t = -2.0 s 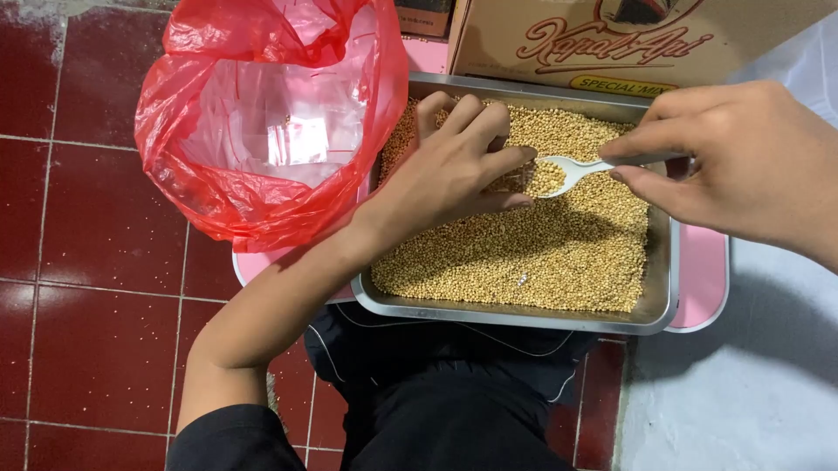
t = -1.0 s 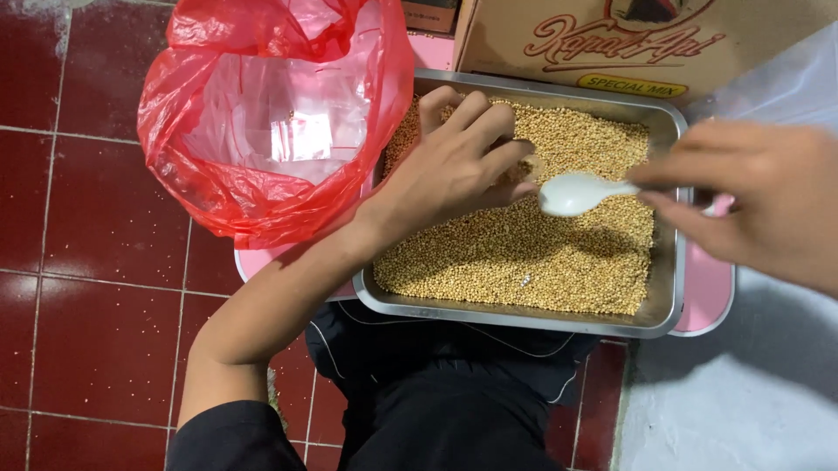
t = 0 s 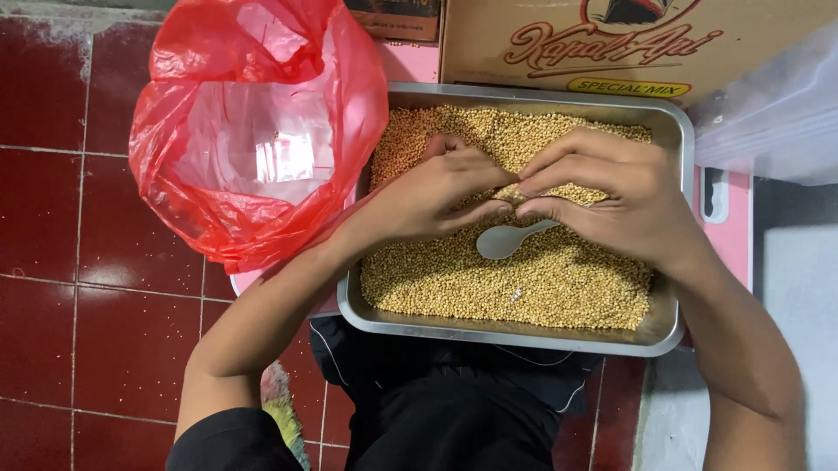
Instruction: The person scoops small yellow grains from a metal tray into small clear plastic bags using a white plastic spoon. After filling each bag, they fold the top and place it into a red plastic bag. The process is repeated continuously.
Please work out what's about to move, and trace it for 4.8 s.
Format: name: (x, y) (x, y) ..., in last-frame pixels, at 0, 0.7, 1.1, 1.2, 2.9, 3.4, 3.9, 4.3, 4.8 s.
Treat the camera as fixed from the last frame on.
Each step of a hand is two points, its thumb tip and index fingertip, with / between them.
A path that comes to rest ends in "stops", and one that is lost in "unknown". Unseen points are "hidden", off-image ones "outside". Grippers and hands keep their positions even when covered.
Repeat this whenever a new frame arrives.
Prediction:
small clear plastic bag: hidden hidden hidden hidden hidden hidden (246, 131) (525, 207) (514, 186)
left hand: (505, 211)/(519, 192) (508, 197)/(509, 178) (510, 199)/(499, 190) (508, 194)/(498, 189) (320, 143)/(329, 143) (309, 172)/(306, 141) (245, 153)/(242, 104) (500, 218)/(504, 184) (514, 176)/(514, 161)
right hand: (517, 213)/(522, 197) (518, 197)/(522, 186) (522, 195)/(517, 182) (520, 191)/(515, 179) outside unknown

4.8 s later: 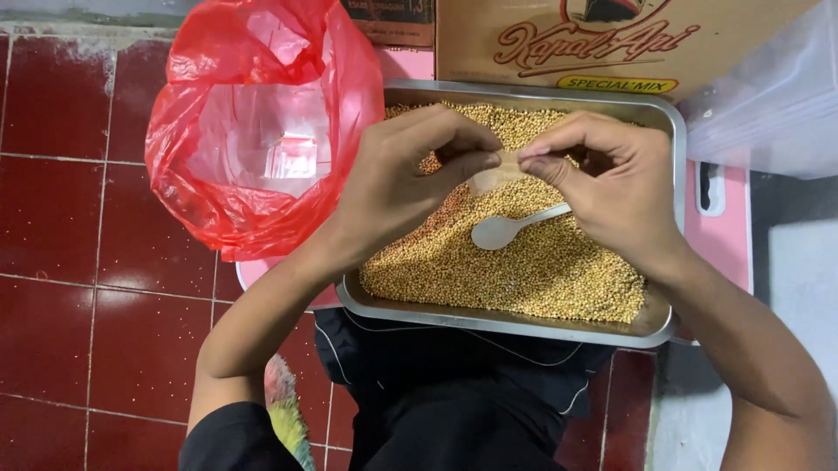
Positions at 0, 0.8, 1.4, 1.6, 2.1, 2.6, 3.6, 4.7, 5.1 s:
white plastic spoon: (528, 220) (528, 220) (528, 220) (528, 220) (528, 220) (521, 192) (552, 205) (563, 146) (574, 147)
small clear plastic bag: (499, 171) (521, 183) (501, 191) (502, 198) (486, 182) (471, 165) (480, 170) (477, 167) (487, 173)
left hand: (497, 160)/(496, 145) (526, 201)/(523, 174) (521, 215)/(528, 181) (517, 223)/(522, 210) (508, 209)/(527, 176) (488, 197)/(499, 150) (487, 187)/(500, 151) (496, 195)/(504, 160) (502, 204)/(509, 162)
right hand: (516, 162)/(523, 156) (536, 158)/(531, 171) (517, 199)/(511, 188) (505, 230)/(514, 224) (588, 159)/(566, 166) (549, 202)/(542, 194) (579, 220)/(561, 201) (610, 148)/(581, 128) (617, 152)/(596, 134)

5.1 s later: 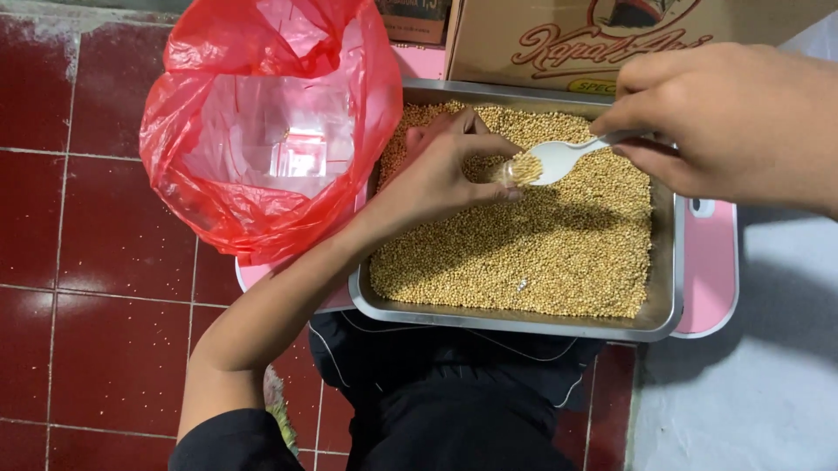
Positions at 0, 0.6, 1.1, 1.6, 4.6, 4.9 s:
white plastic spoon: (587, 147) (528, 227) stops
small clear plastic bag: (498, 171) (509, 188) (507, 194) (513, 176) hidden hidden
small clear plastic bag: hidden hidden hidden hidden (258, 91) (523, 172)
left hand: (515, 203)/(519, 161) (514, 217)/(535, 180) (514, 228)/(536, 194) (511, 188)/(519, 158) (254, 93)/(246, 124) (522, 186)/(528, 175)
right hand: (628, 152)/(605, 134) (571, 206)/(547, 172) (539, 203)/(528, 193) (535, 180)/(516, 174) (824, 78)/(832, 52) (548, 211)/(551, 174)

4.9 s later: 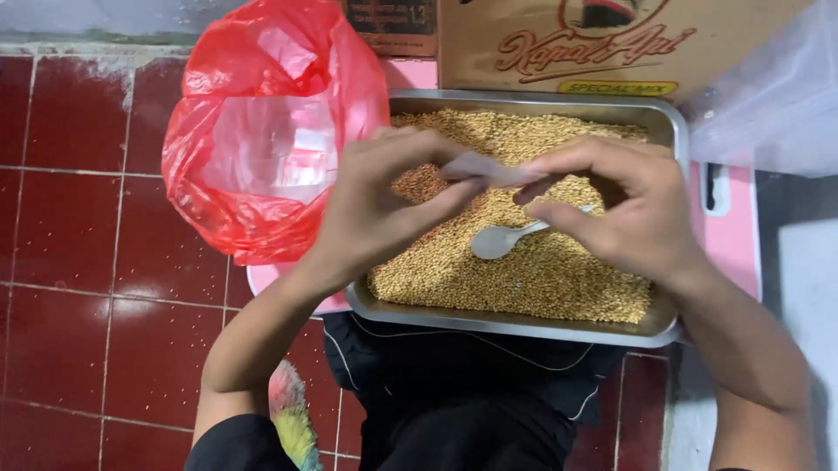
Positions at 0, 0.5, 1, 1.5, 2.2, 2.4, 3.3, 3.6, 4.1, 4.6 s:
white plastic spoon: (526, 230) (526, 230) (524, 231) (574, 180) (496, 272) (528, 254) (570, 176) (566, 166) (572, 163) (573, 166)
small clear plastic bag: (490, 171) (532, 163) (474, 183) (472, 161) (482, 187) (483, 190) (477, 202) stops
left hand: (485, 183)/(488, 173) (527, 174)/(530, 137) (497, 188)/(486, 156) (480, 187)/(474, 148) (487, 206)/(483, 170) (482, 209)/(483, 175) (497, 221)/(485, 182) stops
right hand: (521, 209)/(522, 172) (534, 172)/(526, 165) (547, 237)/(545, 218) (586, 174)/(575, 171) (541, 271)/(533, 280) (568, 245)/(547, 248) (616, 158)/(599, 156) (613, 146)/(597, 141) (618, 146)/(603, 139) (625, 162)/(608, 141)

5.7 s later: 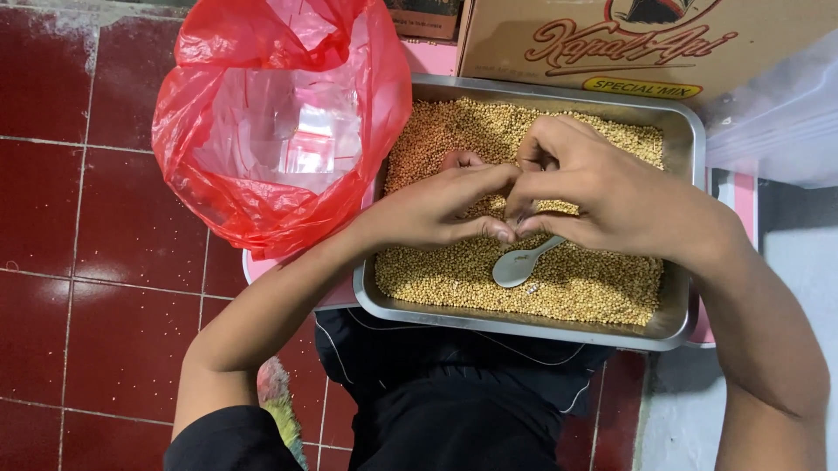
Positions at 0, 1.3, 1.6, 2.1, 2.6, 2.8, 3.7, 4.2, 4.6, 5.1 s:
small clear plastic bag: (509, 216) (519, 201) (532, 198) hidden hidden hidden hidden hidden hidden hidden
small clear plastic bag: hidden hidden hidden hidden (322, 111) (551, 159) (547, 151) (540, 180) (535, 199) (518, 190)
left hand: (504, 239)/(536, 177) (513, 210)/(511, 202) (517, 199)/(524, 187) (304, 166)/(312, 130) (318, 125)/(329, 107) (517, 165)/(538, 134) (538, 161)/(534, 175) (550, 189)/(552, 145) (561, 221)/(552, 163) (524, 182)/(523, 163)
right hand: (523, 233)/(520, 213) (525, 209)/(520, 197) (547, 194)/(540, 191) unknown

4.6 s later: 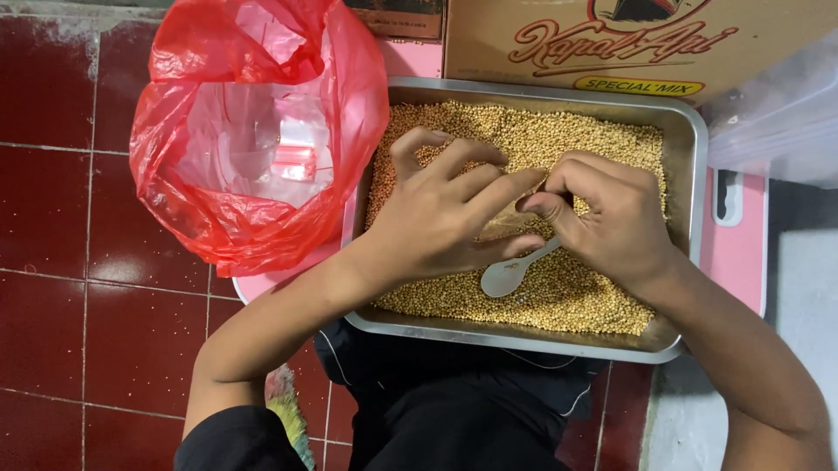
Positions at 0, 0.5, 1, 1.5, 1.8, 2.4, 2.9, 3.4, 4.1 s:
small clear plastic bag: (513, 213) (498, 201) (490, 199) (511, 204) (517, 222) (516, 194) (521, 191) (511, 194) (532, 206)
left hand: (542, 235)/(529, 176) (504, 193)/(502, 173) (480, 192)/(499, 151) (505, 213)/(546, 163) (508, 233)/(549, 196) (519, 212)/(518, 143) (523, 203)/(512, 164) (526, 206)/(516, 161) (518, 208)/(542, 201)
right hand: (522, 207)/(532, 209) (569, 171)/(551, 179) (530, 182)/(516, 167) (522, 232)/(504, 194) (520, 241)/(498, 204) (517, 222)/(519, 174) (521, 218)/(542, 174) (515, 225)/(521, 180) (538, 220)/(534, 207)

